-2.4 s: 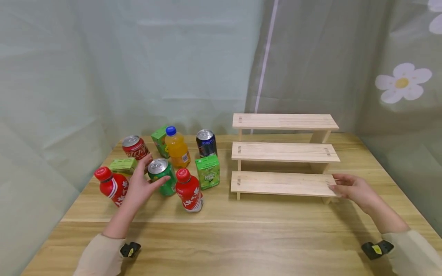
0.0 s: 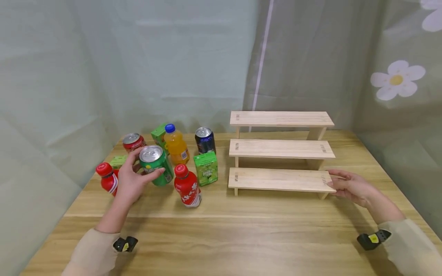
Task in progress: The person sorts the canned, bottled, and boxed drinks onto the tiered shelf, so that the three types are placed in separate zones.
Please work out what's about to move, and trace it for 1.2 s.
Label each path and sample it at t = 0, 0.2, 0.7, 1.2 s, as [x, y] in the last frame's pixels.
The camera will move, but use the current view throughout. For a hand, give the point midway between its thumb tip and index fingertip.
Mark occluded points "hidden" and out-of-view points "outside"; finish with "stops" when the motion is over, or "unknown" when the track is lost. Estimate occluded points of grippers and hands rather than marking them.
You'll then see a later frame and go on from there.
green Sprite can: [157, 165] [156, 158] [165, 140] [178, 119]
left hand: [146, 158] [146, 150] [154, 131] [165, 110]

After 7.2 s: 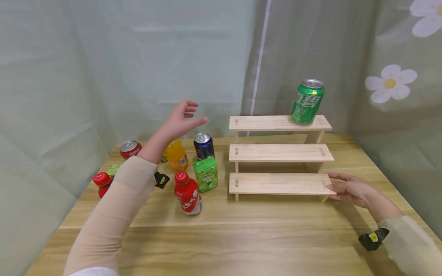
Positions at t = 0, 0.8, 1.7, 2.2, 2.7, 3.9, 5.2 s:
blue Pepsi can: [204, 147] [204, 147] [204, 146] [204, 148] [204, 151] [197, 114] [261, 107]
left hand: [194, 112] [191, 133] [196, 141] [196, 145] [197, 149] [189, 104] [255, 94]

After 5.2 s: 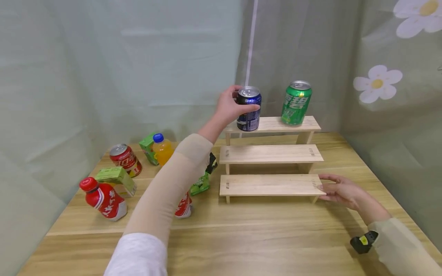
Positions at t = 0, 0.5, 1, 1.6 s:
blue Pepsi can: [249, 109] [261, 105] [267, 104] [267, 105]
left hand: [243, 96] [257, 93] [263, 92] [259, 91]

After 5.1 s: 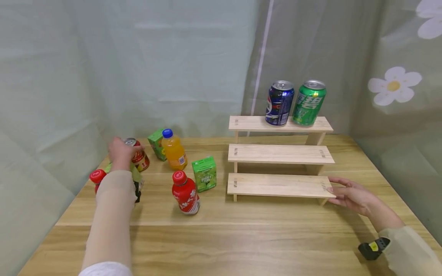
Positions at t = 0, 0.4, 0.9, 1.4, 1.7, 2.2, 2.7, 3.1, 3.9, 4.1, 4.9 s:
red Coca-Cola can: [137, 155] [137, 155] [138, 152] [134, 138] [131, 134] [136, 128] [146, 118] [148, 107] [193, 96] [202, 96] [236, 102]
left hand: [123, 144] [123, 146] [123, 141] [120, 126] [116, 121] [122, 115] [136, 103] [138, 90] [187, 79] [196, 78] [232, 86]

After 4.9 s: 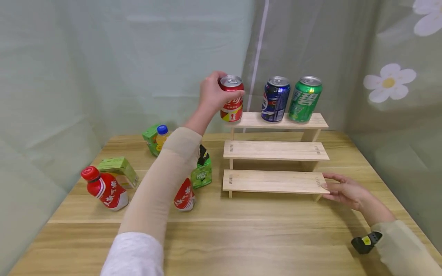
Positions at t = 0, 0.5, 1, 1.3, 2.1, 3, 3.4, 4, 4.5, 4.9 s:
red Coca-Cola can: [231, 99] [243, 100] stops
left hand: [228, 82] [240, 84] [244, 83] [243, 82] [230, 89] [190, 143] [174, 164] [170, 184] [171, 187] [172, 189]

